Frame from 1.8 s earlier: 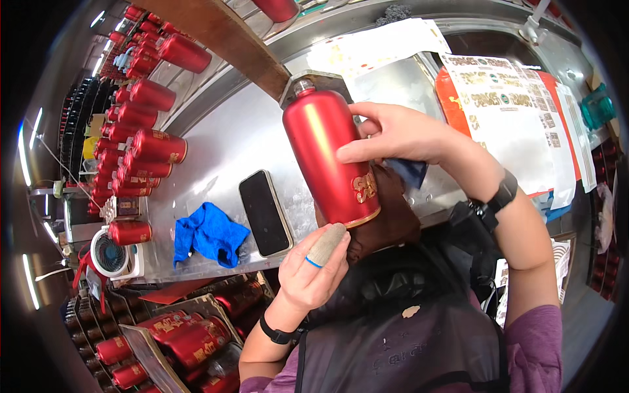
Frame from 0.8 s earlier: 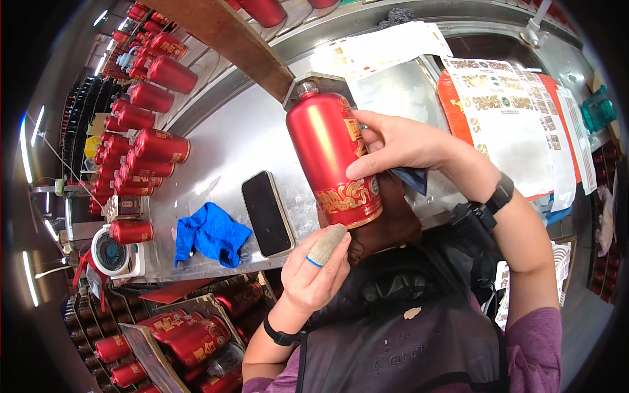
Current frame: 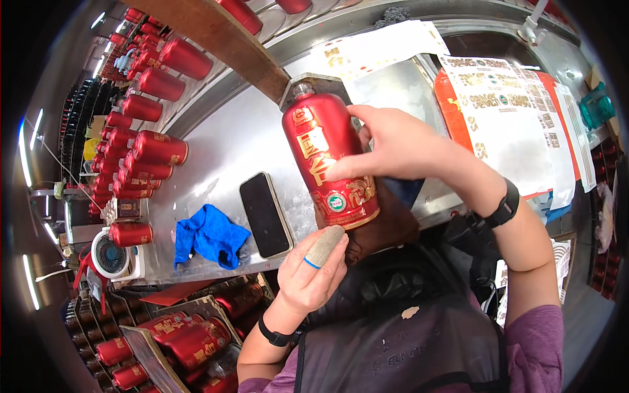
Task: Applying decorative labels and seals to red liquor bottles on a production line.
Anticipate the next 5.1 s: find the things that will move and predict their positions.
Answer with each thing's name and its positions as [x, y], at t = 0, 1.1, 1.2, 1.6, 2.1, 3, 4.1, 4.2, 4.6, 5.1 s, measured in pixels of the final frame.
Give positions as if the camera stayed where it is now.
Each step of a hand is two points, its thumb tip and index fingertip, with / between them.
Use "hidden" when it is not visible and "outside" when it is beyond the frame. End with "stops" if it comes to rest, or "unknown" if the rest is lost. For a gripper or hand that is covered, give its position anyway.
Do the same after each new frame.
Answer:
dark blue scraper card: [406, 190] [407, 172] [409, 183] [407, 172] [406, 182] [407, 174] [407, 182] [403, 183] stops
right hand: [340, 178]/[349, 119] [340, 164]/[333, 143] [331, 170]/[329, 144] [339, 167]/[331, 147] [332, 171]/[335, 142] [336, 166]/[332, 142] [333, 168]/[334, 139] [332, 169]/[332, 135] [331, 169]/[337, 139] [333, 172]/[334, 132]

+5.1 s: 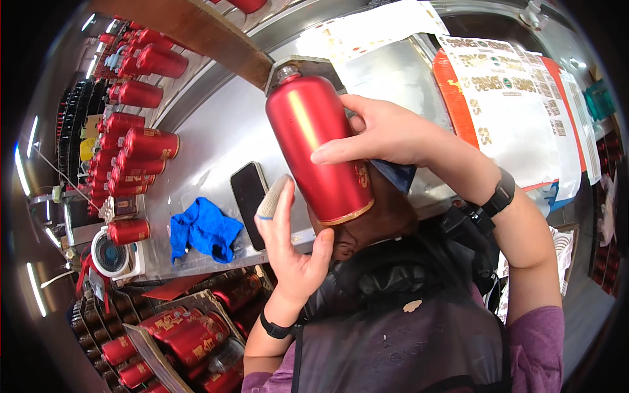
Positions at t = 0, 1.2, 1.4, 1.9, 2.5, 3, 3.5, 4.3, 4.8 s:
red liquor bottle with gold decals: [317, 146] [326, 141] [326, 143] [328, 140] [336, 137] [336, 137] [323, 142] [316, 146] [314, 146]
dark blue scraper card: [397, 175] [403, 166] [402, 165] [404, 163] [407, 162] [407, 162] [396, 168] [395, 173] [385, 187]
left hand: [332, 228]/[290, 186] [342, 212]/[299, 161] [351, 214]/[301, 160] [343, 215]/[299, 164] [358, 249]/[346, 224] [360, 254]/[350, 227] [382, 249]/[381, 225] [363, 241]/[366, 221] [366, 243]/[367, 219]
right hand: [320, 162]/[322, 118] [329, 148]/[332, 121] [330, 145]/[333, 118] [336, 143]/[337, 116] [341, 136]/[342, 116] [340, 137]/[342, 116] [328, 150]/[325, 122] [319, 155]/[317, 124] [312, 161]/[320, 123]

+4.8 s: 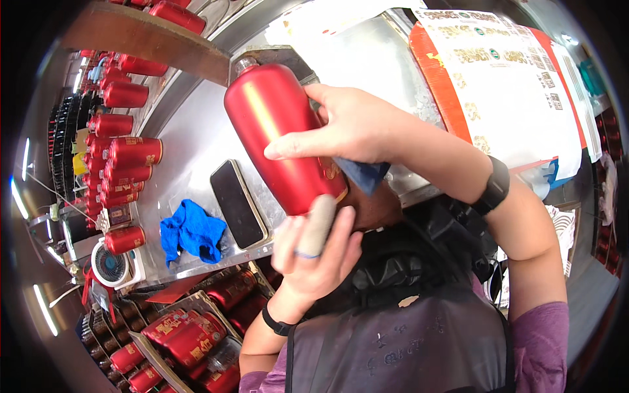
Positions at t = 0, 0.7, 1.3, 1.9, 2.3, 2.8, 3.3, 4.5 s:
dark blue scraper card: [364, 174] [370, 159] [368, 162] [371, 161] [371, 163] [366, 155] [364, 153] [375, 142]
left hand: [349, 234]/[346, 210] [309, 245]/[303, 224] [307, 242]/[304, 225] [300, 238]/[298, 222] [307, 237]/[311, 226] [306, 239]/[309, 227] [305, 239]/[313, 229] [311, 235]/[318, 226]
right hand: [279, 153]/[292, 111] [276, 136]/[297, 103] [271, 144]/[315, 104] [277, 143]/[308, 104] [281, 143]/[310, 96] [273, 152]/[309, 98] [272, 150]/[306, 95] [281, 139]/[297, 113]

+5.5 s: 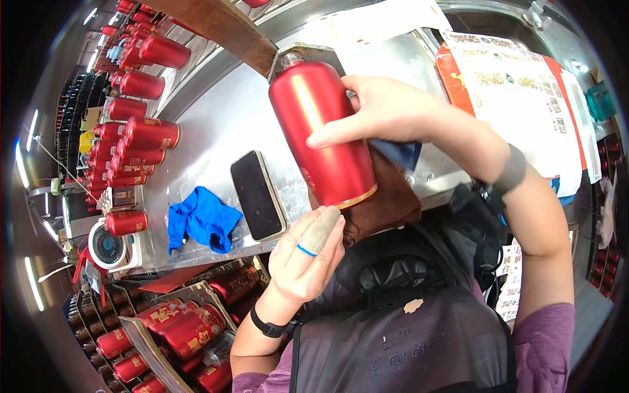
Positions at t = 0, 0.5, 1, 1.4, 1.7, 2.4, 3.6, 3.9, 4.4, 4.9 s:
red liquor bottle with gold decals: [321, 132] [319, 132] [319, 133] [320, 132] [324, 131] [322, 132] [340, 121] [327, 131] stops
dark blue scraper card: [399, 153] [392, 164] [392, 167] [398, 161] [407, 140] [397, 145] [426, 135] [469, 152] [430, 270] [408, 298]
left hand: [331, 234]/[339, 219] [330, 234]/[337, 221] [330, 235]/[337, 220] [331, 232]/[341, 219] [332, 232]/[341, 220] [338, 212]/[295, 164] [359, 202]/[301, 151] [362, 198]/[315, 147] [353, 199]/[309, 152] [357, 201]/[323, 159]
right hand: [320, 145]/[341, 105] [306, 146]/[335, 111] [305, 155]/[345, 98] [316, 142]/[327, 105] [326, 133]/[330, 102] [317, 128]/[320, 125] [355, 91]/[361, 103] [447, 68]/[430, 121] [466, 172]/[414, 250] [439, 242]/[407, 274]

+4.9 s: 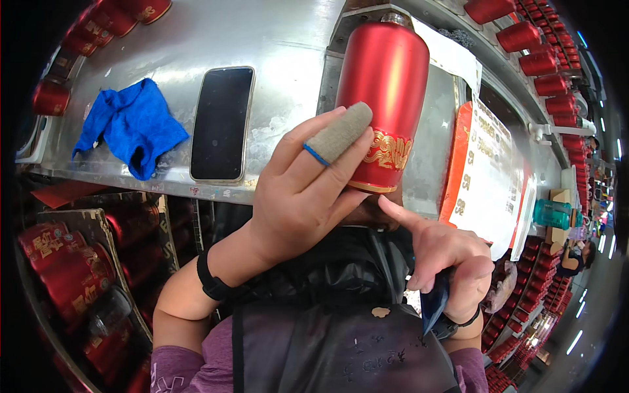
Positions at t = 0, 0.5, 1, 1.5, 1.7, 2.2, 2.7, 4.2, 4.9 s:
dark blue scraper card: [432, 305] [428, 306] [437, 243] [407, 218] [402, 220] [404, 220] [403, 219] [421, 201] [415, 201]
right hand: [504, 262]/[411, 281] [503, 276]/[407, 284] [464, 181]/[416, 206] [408, 221]/[419, 188] [404, 222]/[415, 188] [403, 223]/[415, 191] [403, 219]/[413, 190] [414, 150]/[400, 135] [396, 147]/[388, 125]

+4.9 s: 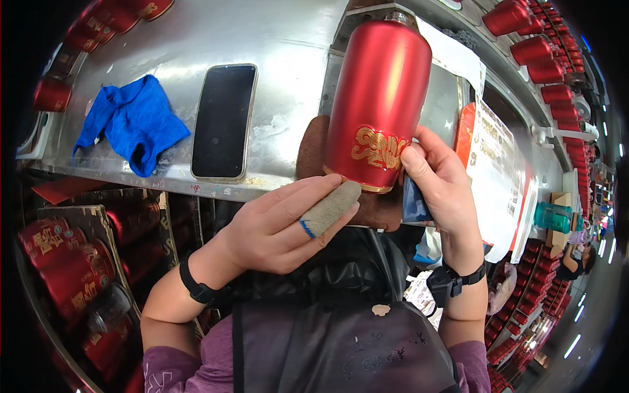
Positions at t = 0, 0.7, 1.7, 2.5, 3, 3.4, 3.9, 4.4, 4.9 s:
red liquor bottle with gold decals: [377, 103] [375, 102] [373, 103] [369, 98] [362, 97] [360, 97] [362, 97] [354, 100] [363, 93]
dark blue scraper card: [415, 201] [416, 197] [414, 196] [430, 123] [416, 129] [415, 122] [414, 124] [396, 132] [409, 132]
left hand: [321, 216]/[343, 205] [335, 210]/[355, 200] [322, 211]/[345, 204] [309, 201]/[333, 196] [312, 200]/[335, 199] [312, 201]/[336, 195] [307, 201]/[333, 196] [308, 205]/[335, 198] [346, 217]/[365, 198]
right hand: [397, 147]/[388, 124] [395, 147]/[389, 125] [390, 147]/[384, 125] [399, 81]/[383, 88] [385, 83]/[357, 80] [391, 76]/[357, 79] [395, 81]/[352, 80] [368, 72]/[339, 77] [369, 83]/[350, 49]

